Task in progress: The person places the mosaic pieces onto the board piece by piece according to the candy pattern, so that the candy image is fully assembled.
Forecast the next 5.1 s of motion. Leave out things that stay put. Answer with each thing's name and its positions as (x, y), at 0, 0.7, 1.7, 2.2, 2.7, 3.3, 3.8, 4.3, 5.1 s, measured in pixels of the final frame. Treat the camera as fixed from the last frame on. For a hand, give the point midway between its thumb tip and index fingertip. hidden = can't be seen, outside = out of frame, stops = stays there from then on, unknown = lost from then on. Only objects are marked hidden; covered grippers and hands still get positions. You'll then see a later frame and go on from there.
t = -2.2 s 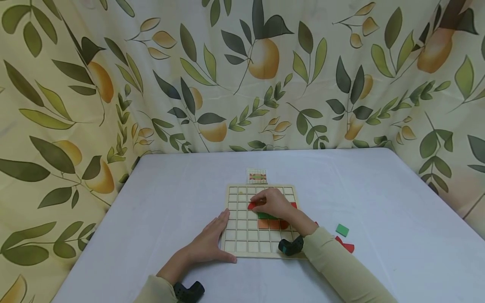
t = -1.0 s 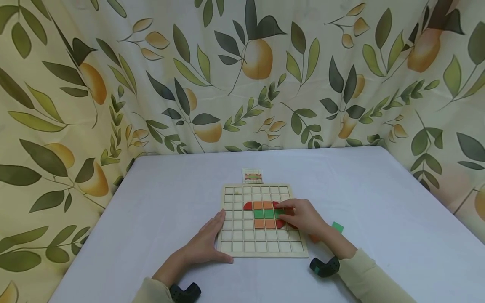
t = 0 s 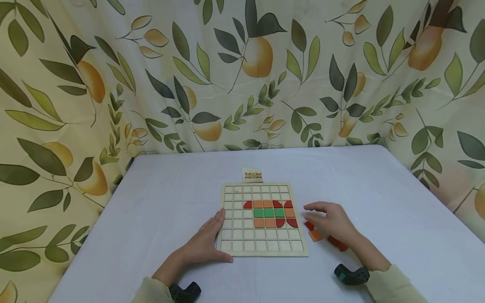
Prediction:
green square mosaic tile: (339, 225) (339, 223) (328, 219) (302, 216) (284, 213) (263, 213) (250, 214) stops
right hand: (312, 212) (334, 221) (333, 219) (307, 215) (290, 213) (271, 211) (257, 214) stops

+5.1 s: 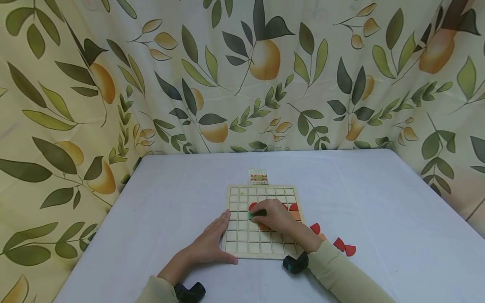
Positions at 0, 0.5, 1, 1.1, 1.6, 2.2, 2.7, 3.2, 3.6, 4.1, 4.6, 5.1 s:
right hand: (259, 217) (265, 215) (282, 223) (286, 223) (307, 220) (322, 225) (322, 228) (323, 229) (325, 230) (321, 227) (321, 227) (314, 224)

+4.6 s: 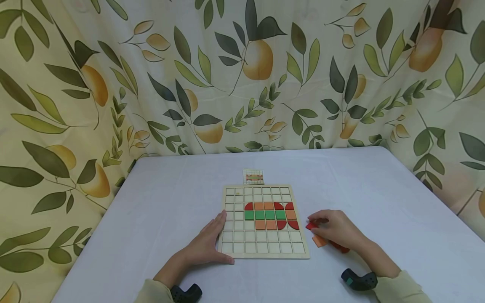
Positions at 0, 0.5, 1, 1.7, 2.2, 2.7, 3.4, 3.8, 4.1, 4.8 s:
red quarter-circle mosaic tile: (311, 226) (303, 222) (288, 224) (265, 223) (252, 224) stops
right hand: (316, 225) (310, 222) (295, 225) (272, 225) (259, 225) (256, 225) (257, 225) (257, 224) (258, 224) (271, 227)

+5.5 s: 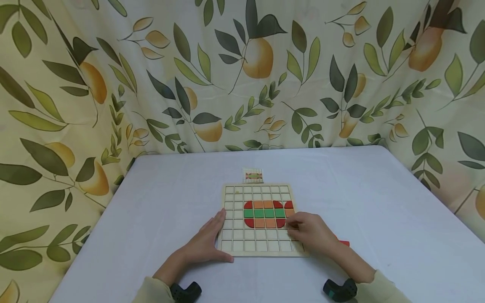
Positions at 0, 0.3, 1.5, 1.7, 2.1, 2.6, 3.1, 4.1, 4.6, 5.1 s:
red quarter-circle mosaic tile: (333, 240) (333, 240) (333, 240) (333, 240) (333, 239) (331, 237) (314, 228) (280, 218) (267, 212) (257, 208)
right hand: (294, 228) (309, 227) (338, 240) (339, 241) (338, 240) (337, 237) (320, 227) (286, 218) (274, 211) (263, 209)

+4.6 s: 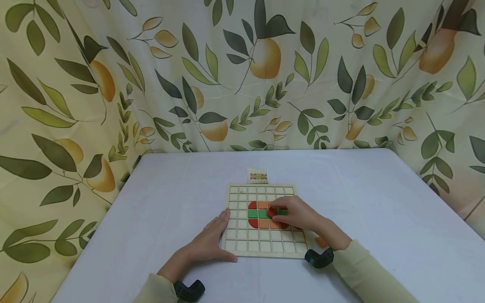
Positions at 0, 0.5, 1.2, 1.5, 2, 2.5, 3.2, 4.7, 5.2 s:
red quarter-circle mosaic tile: (271, 213) (261, 209) (250, 204) (245, 204) stops
right hand: (278, 212) (267, 210) (257, 204) (252, 203) (249, 204) (247, 205) (256, 211) (301, 232) (318, 236)

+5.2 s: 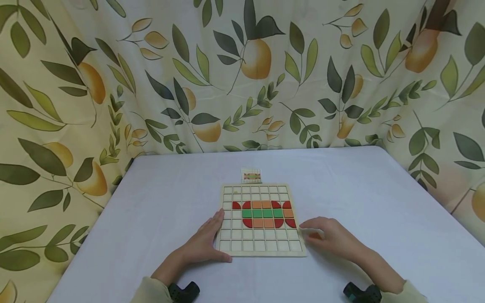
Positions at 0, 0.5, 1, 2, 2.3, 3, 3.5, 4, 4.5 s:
orange square mosaic tile: hidden (316, 238) (317, 239) (296, 228) (289, 224) (267, 221) (256, 219) (245, 216) (239, 214)
right hand: (311, 234) (321, 239) (323, 240) (303, 229) (295, 224) (275, 221) (261, 220) (251, 217) (246, 215)

